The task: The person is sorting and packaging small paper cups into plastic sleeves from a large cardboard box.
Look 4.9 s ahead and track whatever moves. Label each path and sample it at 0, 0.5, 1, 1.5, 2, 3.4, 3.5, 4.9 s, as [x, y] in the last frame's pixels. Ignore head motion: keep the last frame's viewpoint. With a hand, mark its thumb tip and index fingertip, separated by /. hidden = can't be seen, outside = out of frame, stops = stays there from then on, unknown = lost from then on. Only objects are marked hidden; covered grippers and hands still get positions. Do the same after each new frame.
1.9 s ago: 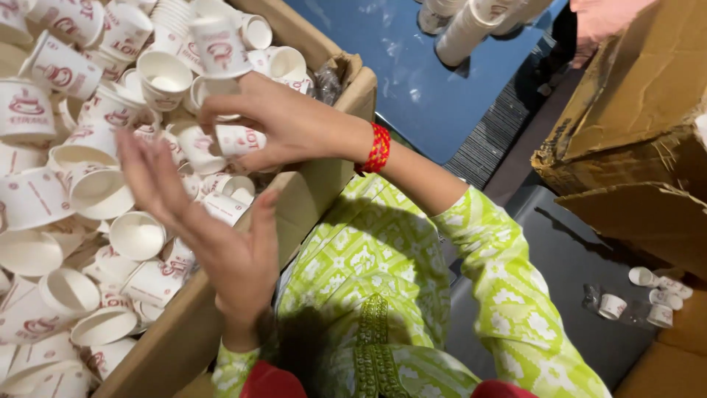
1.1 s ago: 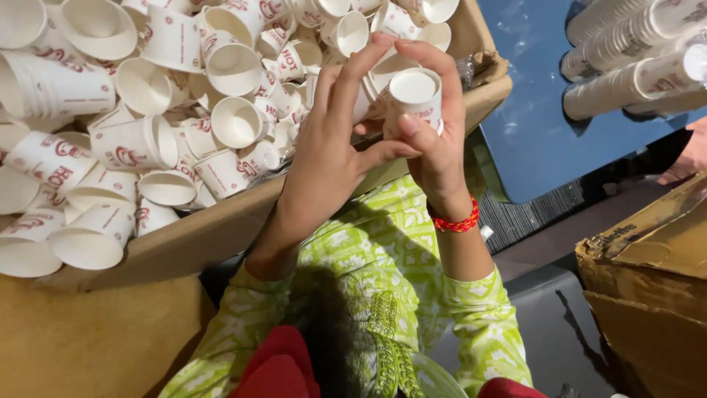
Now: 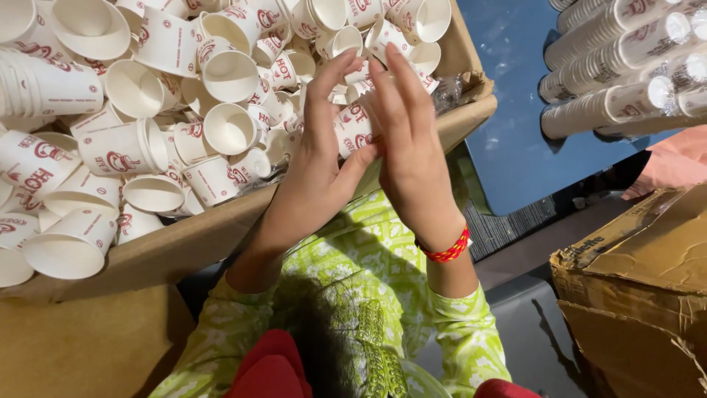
stack of nested paper cups: [356, 126] [255, 105] [278, 97] [283, 91] [247, 97] [234, 87] [231, 90] [178, 118]
small white printed paper cup: hidden hidden hidden hidden [353, 26] [329, 28] [339, 12] hidden
left hand: [376, 149]/[346, 56] [214, 95]/[241, 73] [245, 95]/[274, 64] [235, 86]/[279, 50] [229, 103]/[224, 61] [207, 106]/[225, 75] [210, 106]/[227, 59] [156, 139]/[152, 82]
right hand: [389, 133]/[375, 75] [354, 121]/[329, 57] [352, 43]/[338, 4] [341, 119]/[324, 93] [329, 79]/[302, 23] [360, 75]/[337, 27] [359, 67]/[347, 21] [286, 166]/[281, 124]

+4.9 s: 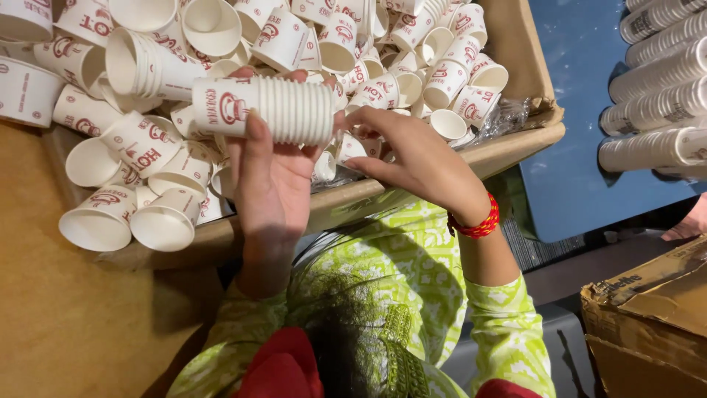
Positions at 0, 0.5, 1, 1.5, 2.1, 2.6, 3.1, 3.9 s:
stack of nested paper cups: [265, 109] [342, 112] [329, 103] [327, 100] [441, 156] [597, 207] [594, 188] hidden
small white printed paper cup: hidden hidden hidden hidden [540, 155] [629, 209] hidden hidden
left hand: [250, 126]/[245, 74] [340, 134]/[335, 83] [334, 122]/[317, 69] [299, 106]/[344, 71] [445, 196]/[459, 126] [563, 206]/[593, 172] [543, 180]/[579, 162] [548, 213]/[579, 174]
right hand: [349, 165]/[349, 125] [400, 132]/[436, 78] [473, 88]/[497, 40] [426, 119]/[433, 69] [534, 179]/[601, 128] [582, 191]/[637, 206] [445, 118]/[461, 85] [687, 139]/outside

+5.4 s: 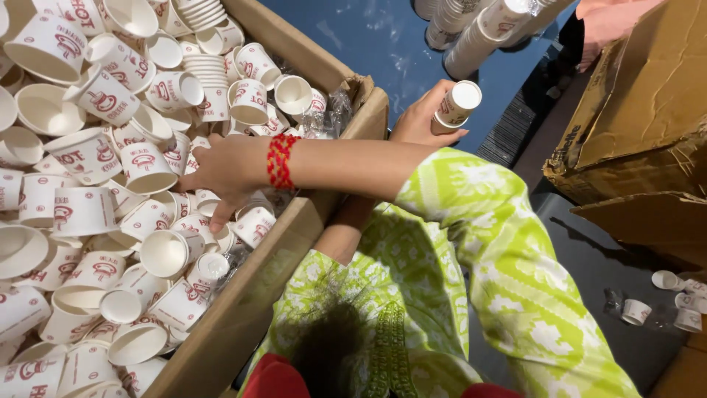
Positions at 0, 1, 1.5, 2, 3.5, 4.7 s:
handful of white paper cups: hidden hidden hidden hidden [452, 227] [495, 220]
left hand: [467, 134]/[461, 94] [467, 135]/[461, 98] [468, 135]/[459, 97] [471, 137]/[462, 99] [429, 207]/[422, 175] [453, 173]/[446, 136]
right hand: [221, 234]/[176, 190] [214, 220]/[180, 191] [217, 216]/[179, 189] [217, 213]/[189, 187] [478, 236]/[451, 175] [541, 222]/[497, 184]

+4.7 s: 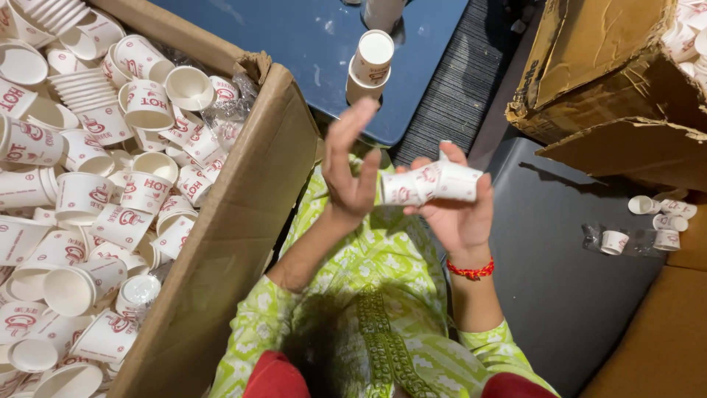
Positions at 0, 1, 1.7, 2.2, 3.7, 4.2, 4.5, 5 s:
stack of nested paper cups: [369, 69] [366, 47] [356, 54] [359, 53] [347, 56] [356, 62] [355, 53] [347, 61]
handful of white paper cups: [440, 184] [424, 185] [394, 44] hidden hidden hidden hidden hidden
left hand: [380, 144]/[363, 104] [386, 37]/[354, 13] [374, 62]/[353, 21] [380, 67]/[359, 24] [387, 77]/[353, 36] [389, 81]/[360, 33] [378, 84]/[352, 36] [391, 78]/[357, 39]
right hand: [483, 177]/[437, 144] [440, 186]/[435, 160] [386, 39]/[401, 9] [350, 42]/outside [139, 154]/[105, 134] outside [342, 46]/[363, 27] [171, 137]/[126, 117]

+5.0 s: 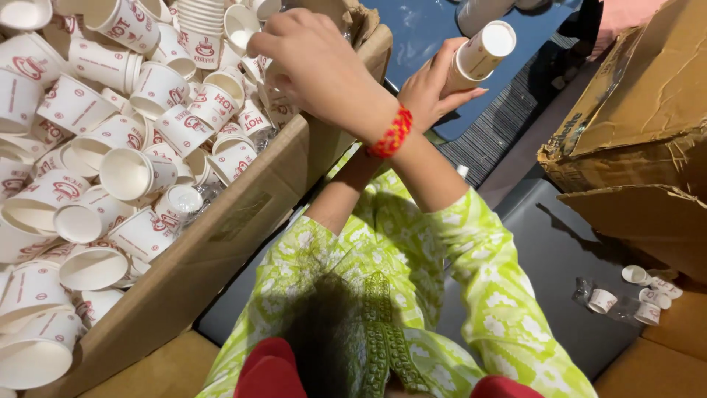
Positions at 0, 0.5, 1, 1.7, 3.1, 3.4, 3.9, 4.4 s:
stack of nested paper cups: [477, 57] [499, 48] [479, 53] [484, 54] [456, 58] stops
small white printed paper cup: hidden hidden hidden hidden hidden outside [509, 23] hidden
left hand: [482, 91]/[466, 44] [479, 92]/[468, 42] [466, 89]/[465, 43] [467, 99]/[462, 46] [438, 98]/[419, 50] [432, 104]/[418, 59] [434, 103]/[420, 58] [428, 103]/[417, 58]
right hand: [273, 70]/[247, 34] [443, 20]/outside [479, 56]/[488, 14] [469, 57]/[513, 23] unknown

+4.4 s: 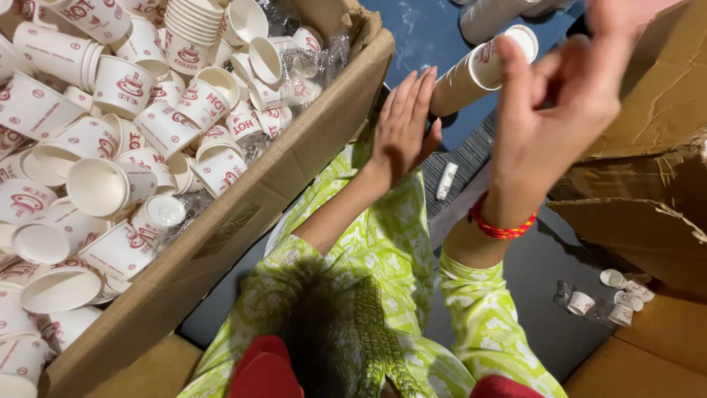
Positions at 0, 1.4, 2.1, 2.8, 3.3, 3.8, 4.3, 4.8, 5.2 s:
stack of nested paper cups: [477, 73] [477, 73] [477, 73] [477, 73] [477, 73] [477, 73] [477, 73] [496, 53] [484, 185]
clear plastic sleeve: hidden [478, 178] [476, 209] [513, 291] [515, 266] [491, 35] [462, 21] [482, 48] [443, 203]
left hand: [435, 118]/[428, 72] [430, 181]/[405, 84] [404, 152]/[397, 112] [438, 195]/[435, 181] [441, 174]/[438, 171] [476, 10]/[478, 8] [444, 45]/[438, 49] [434, 75]/[433, 71] [470, 116]/[473, 111]
right hand: [488, 35]/outside [593, 190]/[617, 193] [601, 207]/[589, 196] [451, 191]/[446, 188] [477, 162]/[472, 163] [551, 37]/[543, 38] [504, 50]/[497, 53] [476, 81]/[481, 78] [524, 139]/[497, 116]

